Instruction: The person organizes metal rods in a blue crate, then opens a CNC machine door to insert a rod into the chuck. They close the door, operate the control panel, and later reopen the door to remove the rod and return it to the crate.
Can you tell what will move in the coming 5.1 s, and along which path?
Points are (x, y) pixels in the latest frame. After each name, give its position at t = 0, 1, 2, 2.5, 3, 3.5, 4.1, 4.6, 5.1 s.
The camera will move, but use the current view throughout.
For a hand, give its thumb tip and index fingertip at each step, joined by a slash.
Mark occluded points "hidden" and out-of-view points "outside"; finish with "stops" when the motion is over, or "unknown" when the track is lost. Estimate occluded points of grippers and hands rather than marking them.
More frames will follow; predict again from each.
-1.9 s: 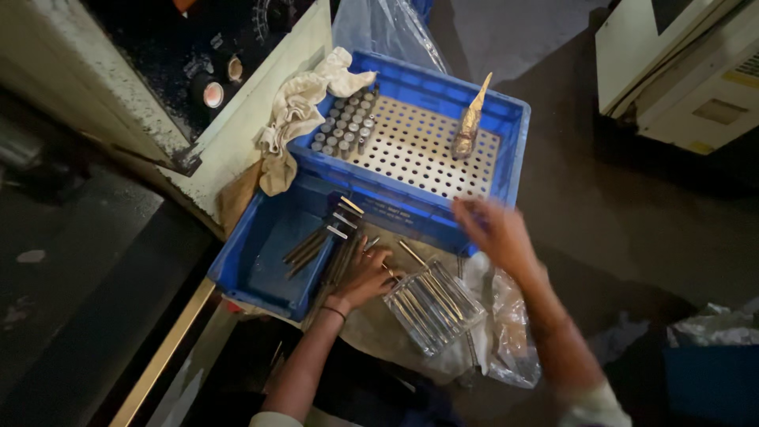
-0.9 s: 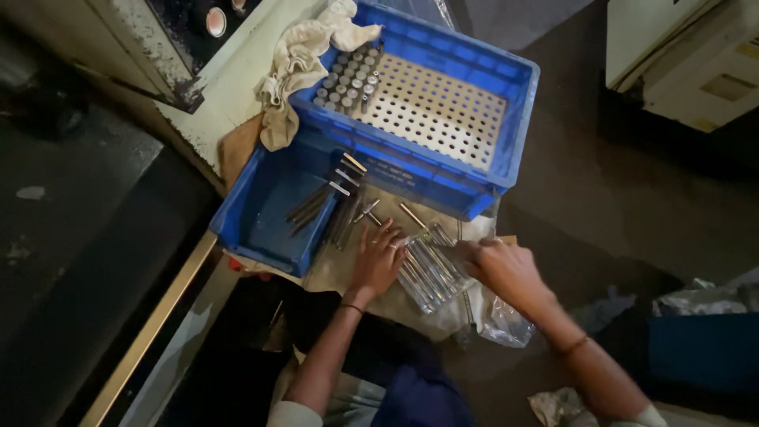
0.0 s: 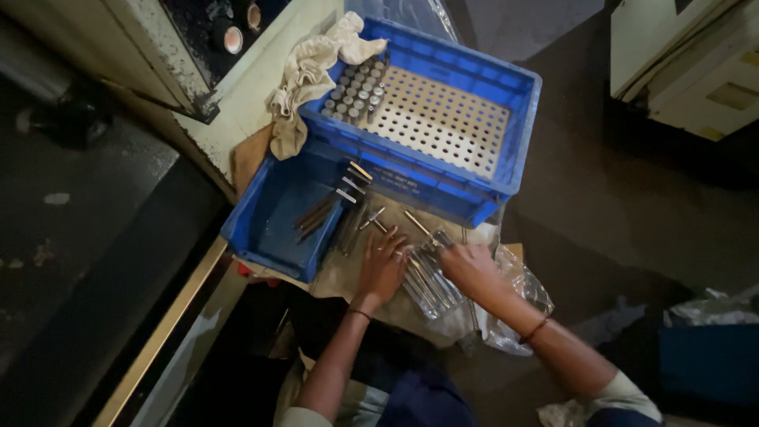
small knife with wrapped handle: (442, 243) (459, 147) hidden hidden hidden hidden hidden hidden hidden
small clear plastic rod bag: (432, 282) (452, 275) (446, 283) (453, 287) (437, 261) (441, 273) (434, 266) (435, 265) (430, 250)
bundle of steel rods: hidden hidden hidden (458, 251) (445, 237) (439, 238) (427, 241) (432, 230) (438, 213)
left hand: (407, 256)/(410, 247) (414, 255)/(416, 243) (442, 266)/(446, 259) (471, 288)/(462, 282) (471, 282)/(455, 289) (419, 245)/(416, 235) (411, 230)/(407, 227) (419, 219)/(415, 214) (418, 200)/(426, 198)
right hand: (452, 265)/(456, 268) (477, 215)/(473, 186) (433, 237)/(443, 221) (468, 241)/(458, 228) (456, 214)/(448, 208) (445, 254)/(447, 234) (432, 222)/(429, 204) (431, 226)/(429, 201) (442, 226)/(441, 195)

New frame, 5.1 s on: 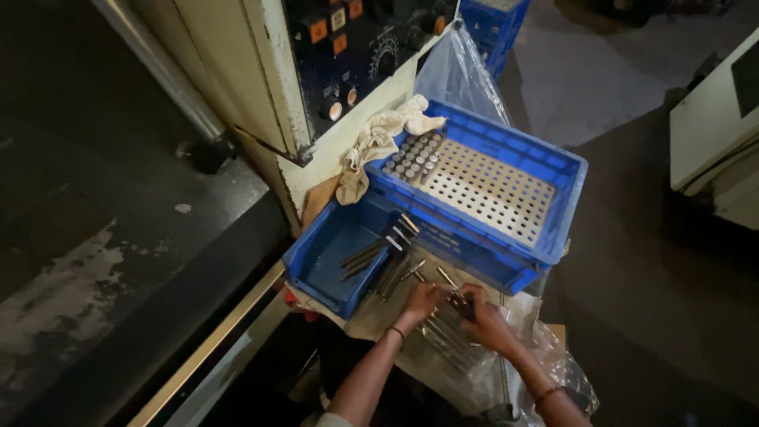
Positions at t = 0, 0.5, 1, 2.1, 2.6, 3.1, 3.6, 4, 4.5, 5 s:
small clear plastic rod bag: (448, 340) (458, 328) (442, 330) (434, 294) (430, 286) (432, 302) (434, 304) (431, 314) (437, 291) (461, 295)
bundle of steel rods: (460, 305) (345, 248) (344, 237) (344, 235) (344, 235) (344, 235) (344, 235) (344, 235) hidden hidden
bundle of steel rods: hidden hidden hidden (442, 308) (431, 292) (445, 294) (452, 277) (382, 239) (334, 240) (343, 239)
left hand: (443, 288)/(451, 287) (444, 295)/(441, 274) (425, 293)/(425, 286) (402, 289)/(435, 286) (401, 276)/(417, 279) (414, 283)/(425, 285) (409, 274)/(419, 273) (410, 276)/(416, 272) (406, 273)/(407, 263) (429, 259)/(437, 250)
right hand: (463, 319)/(465, 288) (347, 245)/(328, 236) (333, 243)/(323, 242) (452, 282)/(439, 283) (435, 301)/(440, 271) (445, 290)/(444, 271) (446, 285)/(452, 255) (379, 230)/(377, 210) (337, 202)/(334, 204) (474, 274)/(483, 218)

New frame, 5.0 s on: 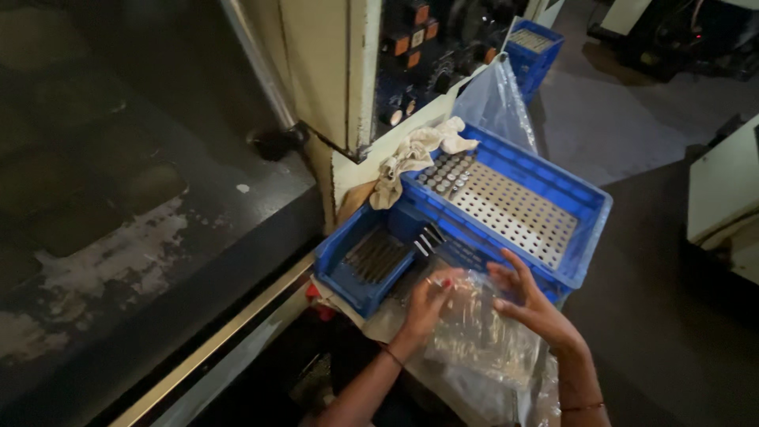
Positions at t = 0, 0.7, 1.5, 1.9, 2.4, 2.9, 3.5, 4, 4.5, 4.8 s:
small clear plastic rod bag: (477, 323) (547, 180) (506, 175) (586, 106) (507, 67) hidden hidden hidden hidden hidden
left hand: (448, 283)/(457, 275) (385, 208)/(361, 170) (495, 188)/(487, 143) (516, 107)/(527, 101) (485, 108)/(489, 103) (493, 125)/(501, 115) (315, 78)/(284, 11) (290, 118)/(243, 52) (218, 146)/(153, 105) (175, 156)/(110, 127)
right hand: (492, 303)/(506, 249) (566, 221)/(570, 204) (520, 188)/(516, 168) (584, 138)/(591, 113) (495, 88)/(492, 85) (484, 107)/(490, 97) (488, 67)/(479, 61) (393, 123)/(400, 107) (398, 120)/(405, 108) (400, 109)/(406, 103)

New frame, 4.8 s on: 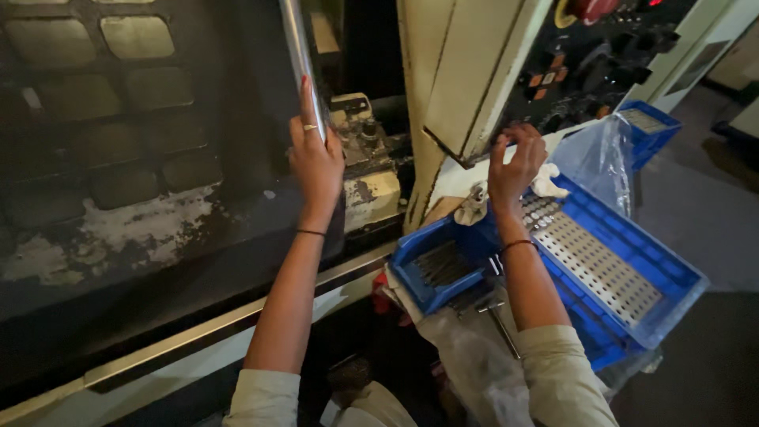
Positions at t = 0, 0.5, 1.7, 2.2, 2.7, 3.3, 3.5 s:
sliding machine door with steel handle: (136, 142) (136, 142) (136, 142) (170, 108) (74, 137) outside outside
left hand: (329, 127)/(304, 95) (318, 132)/(289, 85) (323, 131)/(299, 96) (317, 135)/(291, 76) (220, 155)/(170, 88) (11, 204)/outside (18, 205)/outside
right hand: (502, 137)/(509, 132) (505, 133)/(512, 130) (505, 133)/(511, 129) (504, 131)/(512, 126) (506, 131)/(513, 125) (518, 132)/(521, 127) (515, 128)/(518, 123)

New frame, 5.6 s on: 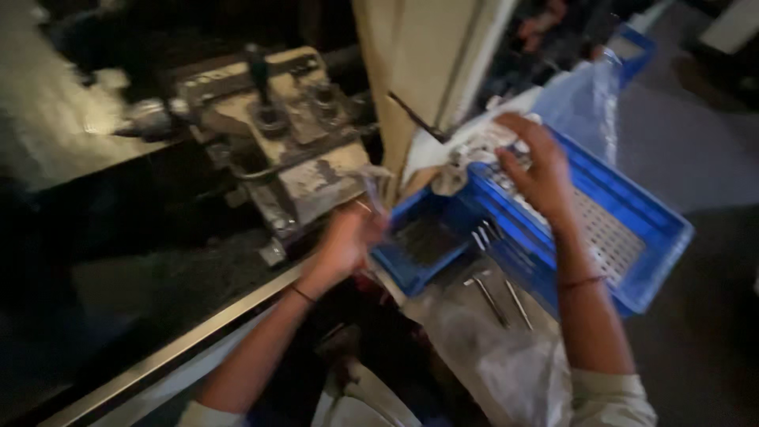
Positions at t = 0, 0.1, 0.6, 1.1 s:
steel rod with cross clamp: (374, 199) (424, 232) (480, 310) (487, 314)
steel rod with cross clamp: (490, 300) (490, 300) (492, 284) (495, 260)
left hand: (362, 211)/(377, 217) (415, 243)/(426, 249) (489, 334)/(486, 328) (489, 277)/(495, 276)
right hand: (508, 155)/(508, 126) (514, 181)/(513, 168) (501, 294)/(495, 280) (487, 254)/(493, 230)

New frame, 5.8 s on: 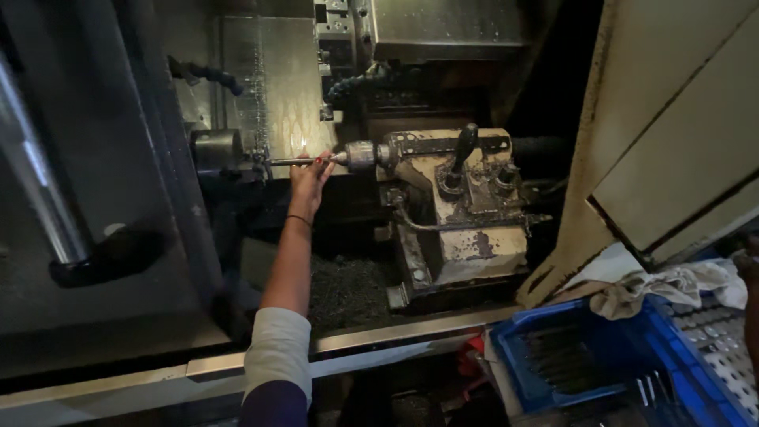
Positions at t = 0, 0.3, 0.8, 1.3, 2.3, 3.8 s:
sliding machine door with steel handle: (83, 202) (83, 202) (83, 202) (82, 209) (213, 175) (440, 182)
steel rod with cross clamp: (288, 161) (292, 161) (292, 161) (311, 168) hidden hidden
left hand: (324, 150)/(309, 140) (324, 149)/(309, 140) (326, 148)/(310, 135) (104, 132)/(42, 101) (421, 212)/(404, 180) outside
right hand: (749, 256)/(742, 249) (750, 243)/(740, 243) (736, 258)/(748, 252) (746, 266)/(750, 262) (748, 273)/outside outside

